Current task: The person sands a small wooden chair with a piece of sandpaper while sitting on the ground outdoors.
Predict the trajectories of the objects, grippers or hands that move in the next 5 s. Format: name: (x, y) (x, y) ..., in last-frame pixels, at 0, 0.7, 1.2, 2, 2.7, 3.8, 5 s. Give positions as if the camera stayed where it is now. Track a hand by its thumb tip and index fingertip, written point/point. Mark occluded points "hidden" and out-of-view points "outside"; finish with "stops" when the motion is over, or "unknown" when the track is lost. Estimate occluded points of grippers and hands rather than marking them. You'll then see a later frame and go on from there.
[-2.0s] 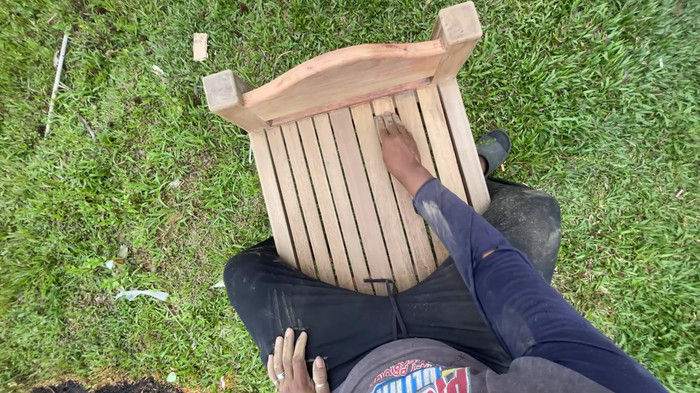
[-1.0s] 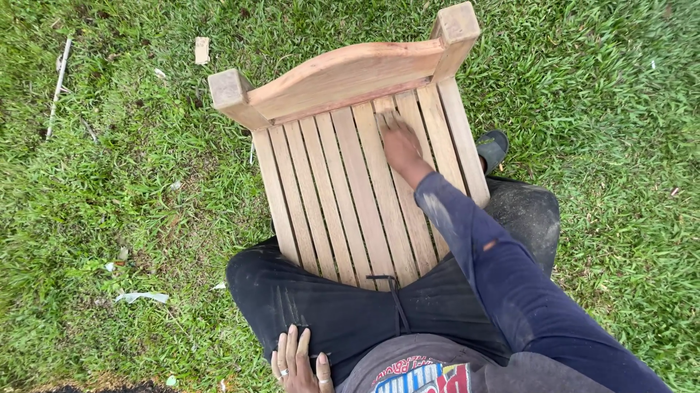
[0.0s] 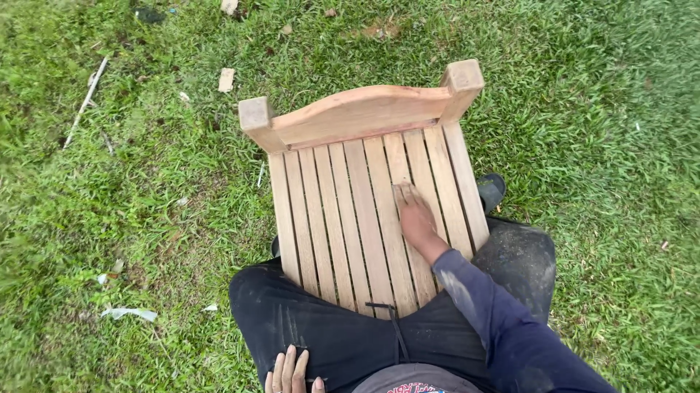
small piece of worn sandpaper: (402, 190) (398, 171) (384, 140) (385, 143) (386, 142) (391, 155) (390, 151)
right hand: (408, 205)/(398, 182) (403, 192)/(394, 171) (387, 156)/(382, 147) (388, 159)/(383, 145) (387, 158)/(380, 144) (395, 171)/(387, 151) (393, 165)/(388, 152)

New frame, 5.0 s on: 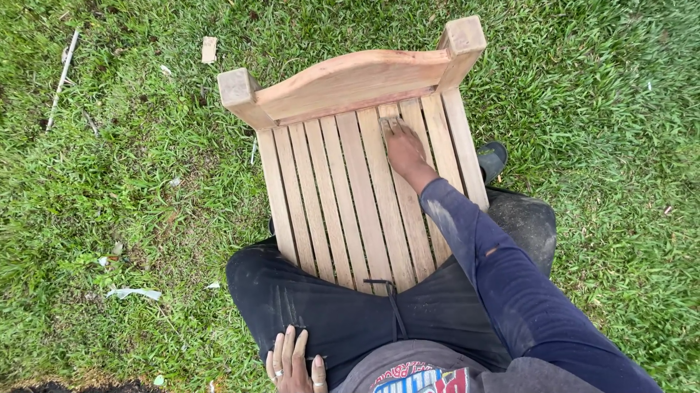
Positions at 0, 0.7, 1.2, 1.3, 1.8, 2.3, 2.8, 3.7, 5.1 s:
right hand: (393, 137)/(387, 123) (390, 133)/(384, 119) (399, 154)/(389, 133) (396, 146)/(386, 126) (397, 149)/(390, 132) (392, 127)/(386, 118) (400, 150)/(389, 131) (392, 126)/(386, 116) (394, 130)/(386, 119)

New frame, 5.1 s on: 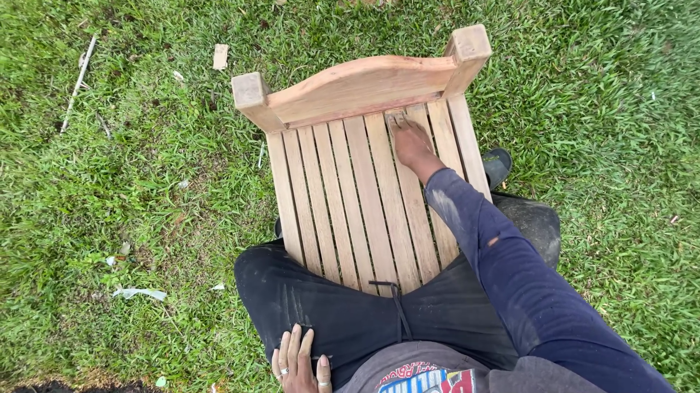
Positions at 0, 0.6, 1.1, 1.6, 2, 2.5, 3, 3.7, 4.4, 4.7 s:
small piece of worn sandpaper: (395, 116) (394, 120) (400, 139) (396, 119) (407, 171) (400, 137) (433, 174) (430, 154) (415, 128) (425, 143)
right hand: (401, 135)/(393, 124) (396, 138)/(391, 118) (402, 158)/(394, 136) (399, 137)/(391, 122) (416, 193)/(404, 169) (406, 153)/(396, 136) (441, 192)/(427, 170) (436, 175)/(426, 152) (421, 141)/(409, 123) (432, 161)/(420, 141)

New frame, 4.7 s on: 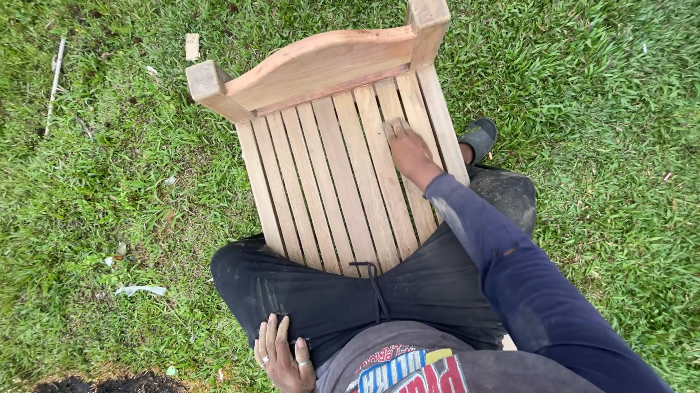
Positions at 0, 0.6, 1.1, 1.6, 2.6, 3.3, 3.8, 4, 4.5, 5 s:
small piece of worn sandpaper: (394, 126) (390, 118) (404, 168) (395, 138) (405, 164) (397, 126) (395, 136) (385, 109) (396, 141) (384, 101)
right hand: (402, 143)/(389, 123) (396, 134)/(387, 114) (412, 188)/(401, 164) (401, 158)/(392, 135) (410, 182)/(402, 160) (401, 142)/(391, 122) (406, 155)/(391, 132) (392, 126)/(382, 105) (402, 161)/(391, 138) (390, 119)/(382, 106)

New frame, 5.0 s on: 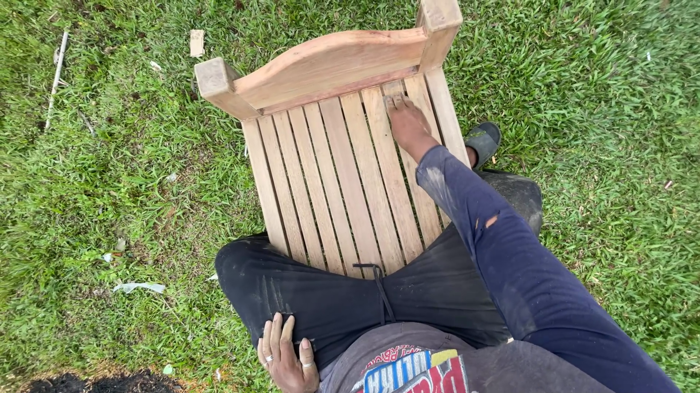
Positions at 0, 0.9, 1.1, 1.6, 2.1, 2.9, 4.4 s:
small piece of worn sandpaper: (394, 100) (395, 105) (402, 131) (398, 99) (401, 118) (398, 121) (401, 115)
right hand: (399, 119)/(391, 105) (395, 122)/(391, 101) (404, 148)/(398, 127) (401, 116)/(395, 100) (406, 135)/(397, 114) stops

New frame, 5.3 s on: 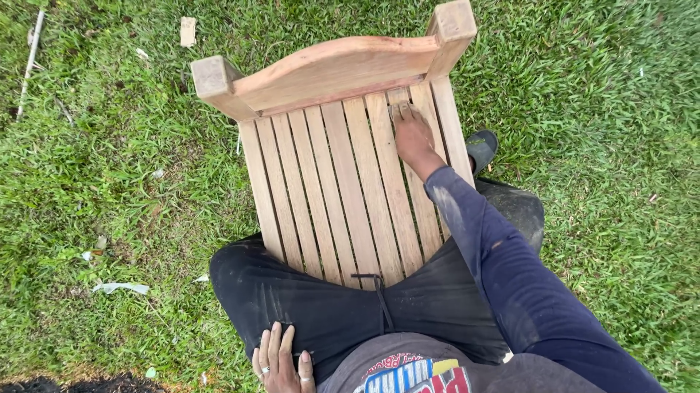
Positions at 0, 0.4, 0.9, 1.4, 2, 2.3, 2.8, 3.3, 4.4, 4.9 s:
small piece of worn sandpaper: (400, 109) (404, 108) (400, 95) (406, 124) (406, 120) (400, 109) (404, 120) (401, 94) (405, 128) (400, 105)
right hand: (405, 131)/(396, 107) (405, 126)/(400, 105) (401, 116)/(398, 100) (408, 142)/(402, 118) (409, 140)/(403, 119) (401, 129)/(395, 107) (404, 137)/(400, 115) (399, 109)/(397, 97) (408, 148)/(401, 124) (404, 129)/(398, 109)

